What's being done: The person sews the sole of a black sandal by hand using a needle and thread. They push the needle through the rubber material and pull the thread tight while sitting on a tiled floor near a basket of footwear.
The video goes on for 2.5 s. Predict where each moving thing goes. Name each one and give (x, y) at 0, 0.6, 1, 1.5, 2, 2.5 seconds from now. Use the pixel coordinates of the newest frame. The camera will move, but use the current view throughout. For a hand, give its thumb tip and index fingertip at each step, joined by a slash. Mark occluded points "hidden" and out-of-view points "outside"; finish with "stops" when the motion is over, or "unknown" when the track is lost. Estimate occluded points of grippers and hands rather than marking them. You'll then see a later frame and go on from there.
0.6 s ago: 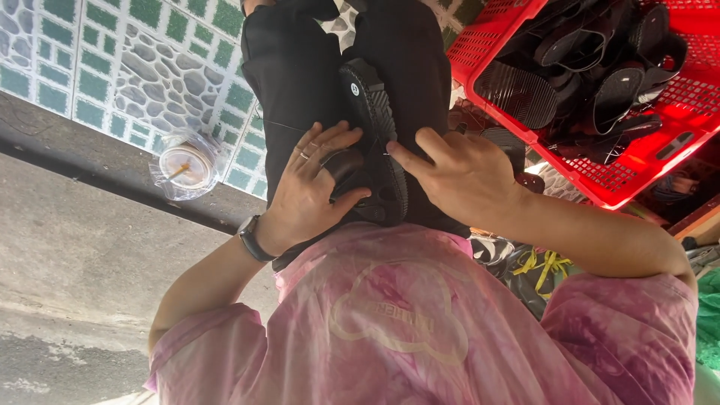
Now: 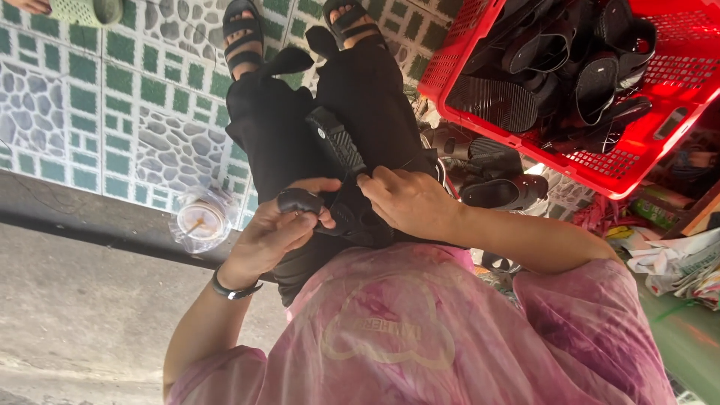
black rubber sandal: (347, 174) (346, 182) (345, 182) (330, 175) stops
black-handled sewing awl: (300, 201) (305, 176) (294, 197) (309, 183) stops
left hand: (318, 217)/(328, 210) (330, 196)/(331, 173) (312, 192)/(309, 180) (310, 174)/(327, 186) (331, 168)/(326, 178) (323, 170)/(325, 180)
right hand: (378, 188)/(362, 182) (414, 197)/(372, 176) (398, 202)/(398, 209) (398, 149)/(403, 162) (398, 146)/(401, 157) (396, 145)/(400, 156)

